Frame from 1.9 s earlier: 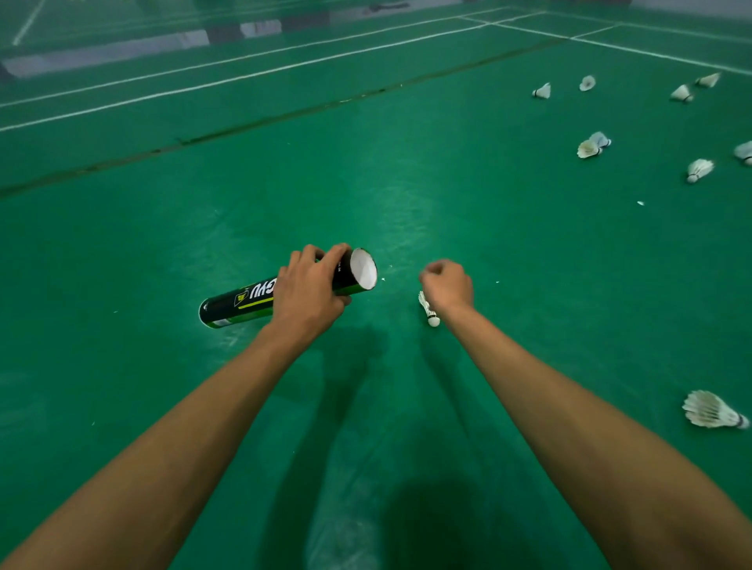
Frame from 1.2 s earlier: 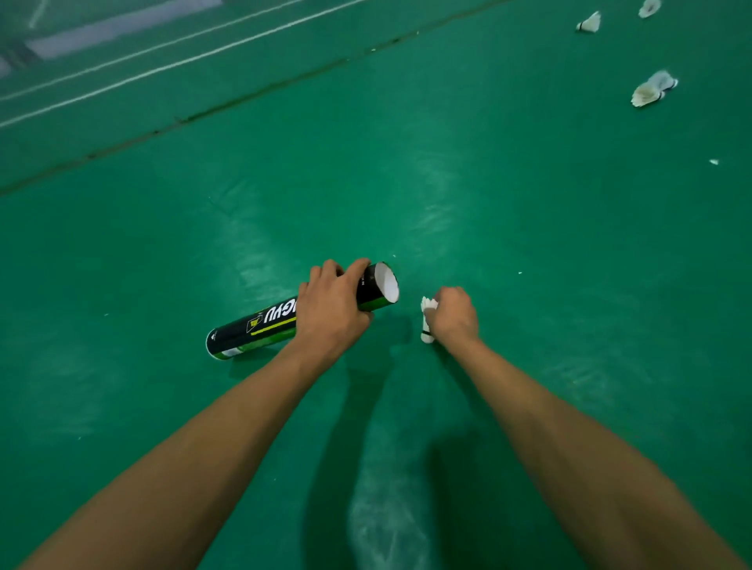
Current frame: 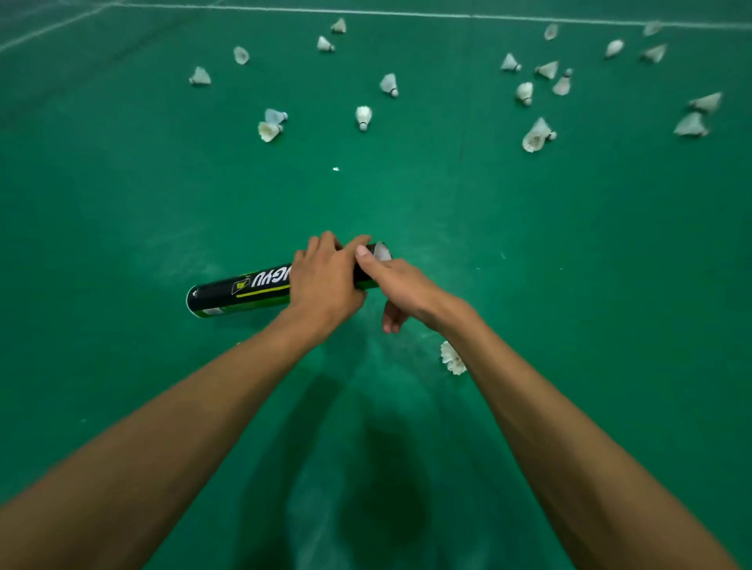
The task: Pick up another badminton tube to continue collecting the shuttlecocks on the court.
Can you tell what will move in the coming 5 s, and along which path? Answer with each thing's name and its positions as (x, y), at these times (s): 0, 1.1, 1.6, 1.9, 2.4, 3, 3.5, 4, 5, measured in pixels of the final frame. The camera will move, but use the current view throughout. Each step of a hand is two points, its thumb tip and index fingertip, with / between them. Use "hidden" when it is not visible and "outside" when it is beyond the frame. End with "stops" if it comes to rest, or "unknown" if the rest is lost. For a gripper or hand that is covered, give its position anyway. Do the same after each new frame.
black and green shuttlecock tube: (288, 281) (303, 246) (321, 237) (314, 226) (273, 186) (208, 189) (186, 178) (225, 174) (465, 100)
white feather shuttlecock: (454, 357) (464, 263) (410, 210) (382, 177) hidden hidden hidden hidden hidden
left hand: (358, 288)/(363, 237) (370, 255)/(375, 200) (386, 246)/(382, 186) (382, 224)/(370, 163) (351, 172)/(328, 96) (277, 181)/(268, 125) (263, 183)/(240, 118) (276, 173)/(264, 132) (526, 98)/(526, 53)
right hand: (359, 246)/(360, 267) (478, 274)/(478, 265) (431, 195)/(436, 189) (386, 189)/(385, 205) (309, 92)/(341, 143) (224, 143)/(259, 173) (225, 114)/(255, 154) (255, 123)/(268, 164) (548, 101)/(584, 82)

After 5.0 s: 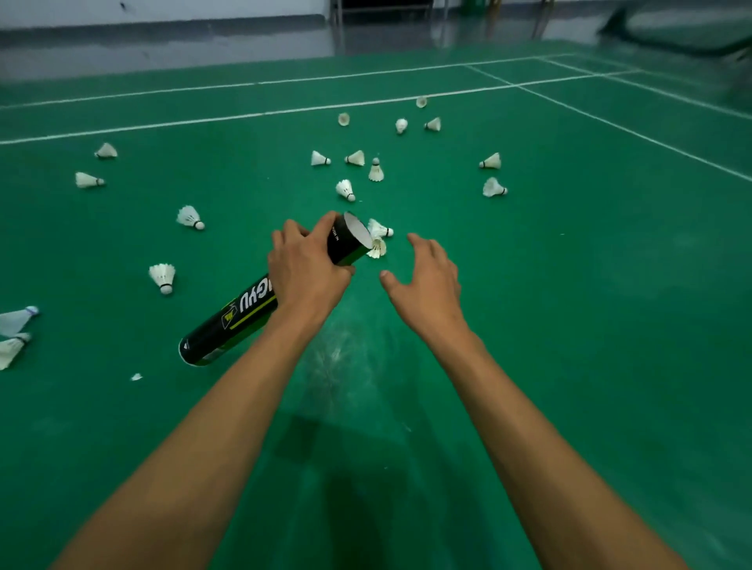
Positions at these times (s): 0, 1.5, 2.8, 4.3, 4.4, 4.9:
black and green shuttlecock tube: (277, 291) (186, 259) (313, 209) (301, 138) (307, 138) (288, 138)
left hand: (354, 267)/(331, 216) (246, 252)/(229, 209) (361, 215)/(362, 189) (345, 134)/(340, 107) (343, 131)/(338, 104) (324, 137)/(313, 108)
right hand: (383, 272)/(413, 235) (268, 241)/(258, 217) (378, 238)/(374, 226) (330, 109)/(344, 121) (321, 107)/(328, 118) (312, 95)/(329, 121)

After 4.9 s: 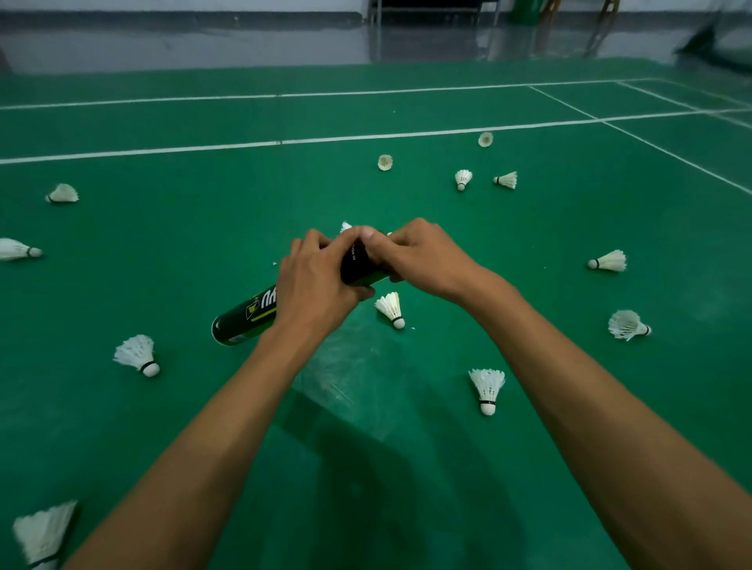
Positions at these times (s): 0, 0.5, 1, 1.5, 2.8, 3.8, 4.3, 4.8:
black and green shuttlecock tube: (301, 291) (309, 287) (304, 314) (313, 313) (291, 298) (293, 295) (270, 316) (275, 312)
white feather shuttlecock: (486, 389) (486, 389) (486, 389) (450, 373) (361, 236) hidden hidden hidden
left hand: (373, 290)/(357, 231) (374, 287)/(371, 232) (372, 317)/(365, 263) (376, 318)/(368, 262) (361, 280)/(333, 221) (364, 287)/(352, 230) (336, 308)/(321, 259) (335, 308)/(321, 260)
right hand: (360, 229)/(389, 273) (334, 241)/(343, 268) (460, 340)/(465, 327) (454, 364)/(446, 358) (394, 211)/(376, 216) (326, 234)/(331, 267) (390, 260)/(378, 273) (381, 320)/(375, 300)

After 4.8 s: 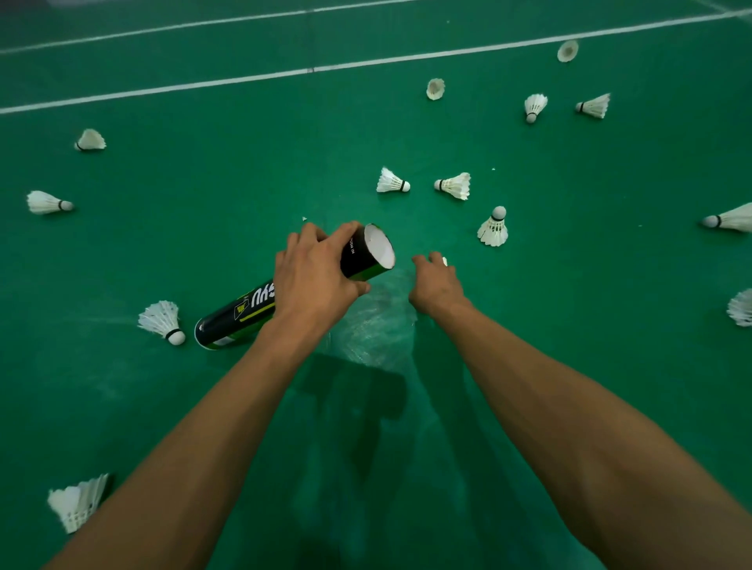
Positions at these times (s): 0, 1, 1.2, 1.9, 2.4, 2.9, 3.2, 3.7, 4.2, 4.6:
black and green shuttlecock tube: (295, 290) (312, 283) (358, 267) (341, 213) (415, 176) (474, 177) (435, 167) (360, 150) (350, 148) (351, 148)
white feather shuttlecock: (441, 264) (454, 182) (468, 175) hidden hidden hidden hidden hidden hidden hidden
white feather shuttlecock: (493, 228) (493, 228) (493, 228) (493, 228) (493, 228) (493, 228) (493, 228) (493, 228) (492, 232) (466, 218)
left hand: (369, 286)/(352, 224) (385, 272)/(366, 209) (435, 248)/(413, 186) (436, 197)/(426, 120) (501, 198)/(509, 130) (564, 187)/(577, 116) (514, 171)/(522, 110) (419, 165)/(417, 103) (402, 162)/(401, 102) (404, 159)/(397, 101)
right hand: (426, 293)/(418, 267) (472, 171)/(473, 172) (451, 182)/(449, 194) (439, 98)/(426, 152) (527, 118)/(515, 173) (555, 98)/(554, 145) (553, 99)/(535, 141) (501, 197)/(502, 188) (479, 223)/(484, 212) (468, 212)/(474, 220)

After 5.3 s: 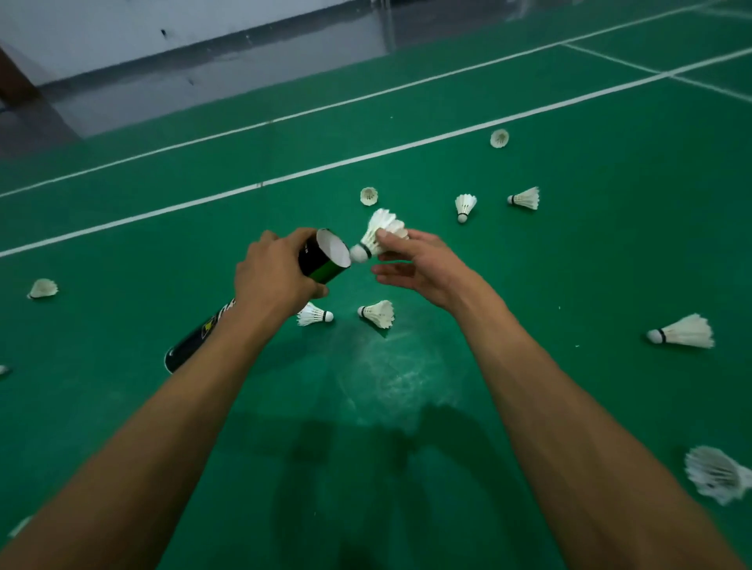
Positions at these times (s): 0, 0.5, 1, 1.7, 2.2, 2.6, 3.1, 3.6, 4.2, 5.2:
black and green shuttlecock tube: (259, 303) (301, 283) (317, 268) (278, 255) (237, 256) (227, 252) (232, 228) (258, 216) (300, 184) (321, 183)
white feather shuttlecock: (378, 235) (348, 226) hidden hidden hidden hidden hidden hidden hidden hidden
white feather shuttlecock: (377, 314) (377, 314) (377, 314) (377, 314) (377, 314) (360, 293) (309, 159) (311, 142) (340, 131) (365, 151)
left hand: (329, 293)/(314, 233) (364, 276)/(353, 224) (365, 283)/(377, 239) (329, 240)/(321, 201) (278, 253)/(270, 215) (270, 254)/(262, 214) (273, 216)/(257, 184) (305, 199)/(290, 167) (343, 169)/(331, 134) (360, 183)/(352, 144)
right hand: (376, 238)/(375, 242) (349, 224)/(347, 238) (333, 239)/(352, 250) (334, 216)/(324, 219) (374, 287)/(376, 291) (353, 283)/(360, 284) (315, 138)/(309, 149) (304, 102)/(310, 132) (331, 117)/(335, 127) (370, 182)/(351, 180)

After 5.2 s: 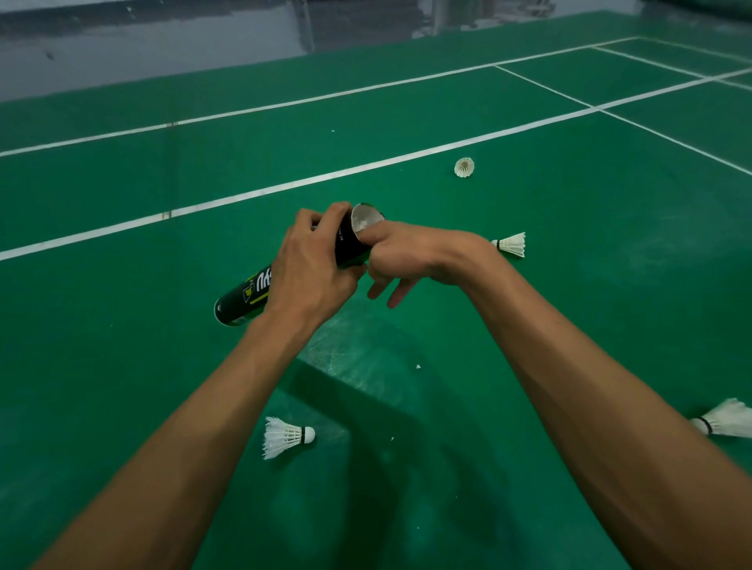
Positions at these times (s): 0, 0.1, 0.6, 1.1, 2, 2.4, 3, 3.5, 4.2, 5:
black and green shuttlecock tube: (300, 268) (297, 262) (267, 239) (258, 246) (286, 258) (250, 272) (158, 333) (165, 321) (265, 266) (263, 253)
white feather shuttlecock: (287, 437) (287, 437) (287, 437) (287, 437) (287, 437) (287, 437) (287, 437) (276, 375) (328, 214) hidden
left hand: (362, 267)/(348, 209) (359, 268)/(351, 209) (336, 260)/(333, 195) (325, 268)/(321, 204) (346, 278)/(346, 214) (310, 285)/(319, 231) (236, 321)/(235, 273) (237, 307)/(232, 259) (328, 250)/(313, 195) (321, 250)/(317, 198)
right hand: (384, 273)/(348, 263) (383, 274)/(348, 264) (390, 236)/(345, 252) (384, 268)/(331, 269) (366, 281)/(340, 270) (335, 298)/(316, 286) (276, 354)/(287, 321) (279, 381)/(286, 383) (333, 215)/(334, 215) (330, 259)/(325, 253)

